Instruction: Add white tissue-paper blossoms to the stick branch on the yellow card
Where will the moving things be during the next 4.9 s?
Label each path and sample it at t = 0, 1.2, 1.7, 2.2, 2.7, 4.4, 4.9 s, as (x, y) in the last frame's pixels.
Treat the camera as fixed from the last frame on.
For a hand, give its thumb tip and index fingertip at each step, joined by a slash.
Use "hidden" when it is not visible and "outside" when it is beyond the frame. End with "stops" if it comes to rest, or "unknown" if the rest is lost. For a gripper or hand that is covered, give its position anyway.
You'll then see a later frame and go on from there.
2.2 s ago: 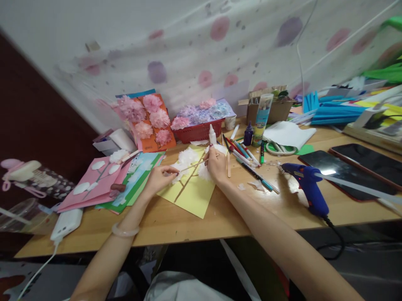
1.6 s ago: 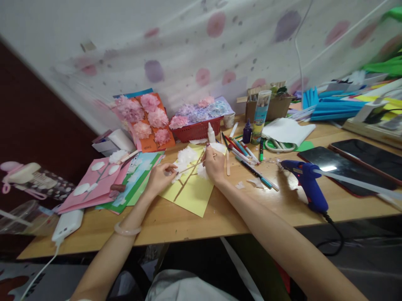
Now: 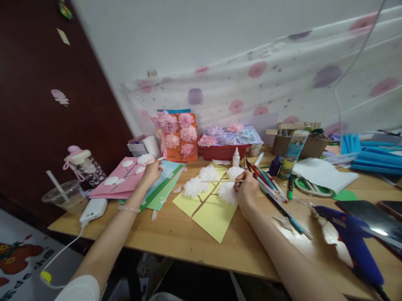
small white tissue piece: hidden (194, 177) (196, 182) (196, 184) stops
left hand: (160, 170)/(163, 164) (193, 179)/(190, 167) (195, 187)/(192, 168) (195, 186)/(196, 173) (198, 186)/(196, 184) (198, 188)/(197, 177) (198, 188)/(197, 177)

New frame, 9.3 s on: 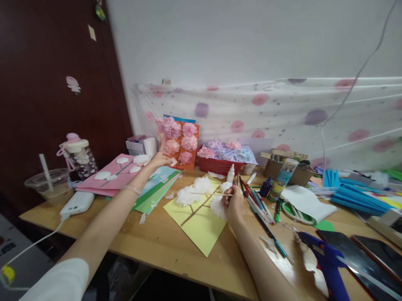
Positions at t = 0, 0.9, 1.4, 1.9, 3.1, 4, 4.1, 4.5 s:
small white tissue piece: (173, 161) (189, 184) (191, 188) (192, 188) (191, 189) (186, 182) (186, 181) (192, 194)
left hand: (174, 163)/(173, 158) (188, 187)/(187, 175) (191, 190)/(189, 178) (193, 192)/(191, 178) (192, 194)/(189, 179) (188, 184)/(184, 175) (188, 184)/(184, 174) (190, 201)/(194, 189)

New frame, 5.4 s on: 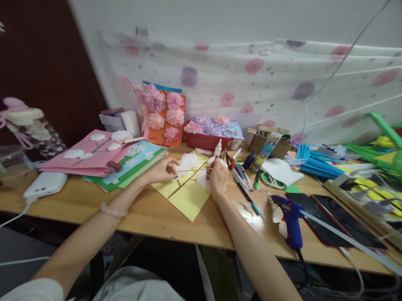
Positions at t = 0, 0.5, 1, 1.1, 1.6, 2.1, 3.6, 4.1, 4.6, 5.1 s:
thin wooden skewer: (195, 170) (195, 174) (194, 173) (194, 173) (194, 172) hidden (201, 155) (201, 155) (198, 160) (200, 161)
small white tissue piece: hidden hidden hidden hidden hidden hidden (149, 156) (173, 145) (176, 154) (178, 155)
left hand: (176, 176)/(178, 167) (175, 176)/(177, 166) (175, 175)/(178, 164) (176, 174)/(178, 163) (175, 161)/(173, 157) (172, 161)/(171, 150) (154, 142)/(153, 140) (171, 147)/(166, 142) (175, 154)/(171, 147) (176, 157)/(173, 148)

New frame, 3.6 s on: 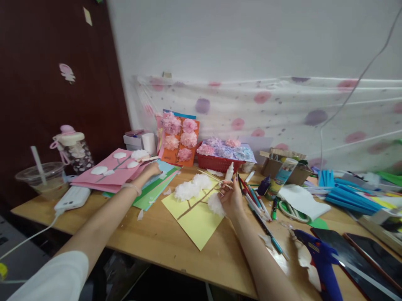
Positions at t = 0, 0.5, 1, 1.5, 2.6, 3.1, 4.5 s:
thin wooden skewer: (214, 178) (214, 178) (210, 184) (213, 184) (211, 185) (212, 185) (208, 193)
small white tissue piece: (163, 176) (186, 167) (189, 176) (192, 177) (193, 180) (193, 180) (186, 175)
left hand: (168, 162)/(167, 160) (185, 168)/(180, 163) (189, 176)/(184, 168) (190, 179)/(187, 170) (192, 181)/(191, 171) (192, 184)/(190, 170) (187, 178)/(185, 168)
right hand: (234, 176)/(226, 184) (231, 176)/(225, 183) (228, 175)/(222, 187) (233, 177)/(226, 188) (229, 178)/(223, 188) (232, 178)/(225, 189) (229, 177)/(222, 192)

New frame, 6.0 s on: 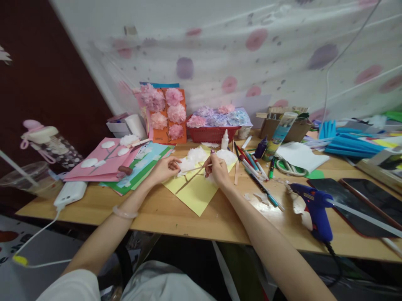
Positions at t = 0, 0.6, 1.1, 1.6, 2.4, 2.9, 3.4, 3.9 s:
thin wooden skewer: (195, 168) (195, 177) (200, 167) (210, 160) (208, 154) (207, 156) stops
small white tissue piece: hidden hidden hidden hidden (178, 148) (182, 155) (185, 159) (186, 158)
left hand: (179, 171)/(181, 165) (176, 172)/(181, 164) (172, 165)/(175, 158) (158, 149)/(156, 147) (176, 152)/(173, 145) (182, 159)/(179, 149) (183, 163)/(182, 152) (184, 163)/(183, 154)
right hand: (212, 149)/(204, 167) (198, 163)/(196, 181) (220, 153)/(213, 167) (227, 151)/(224, 162) (225, 149)/(221, 157) (225, 149)/(221, 158) (224, 150)/(221, 160) (227, 151)/(224, 160)

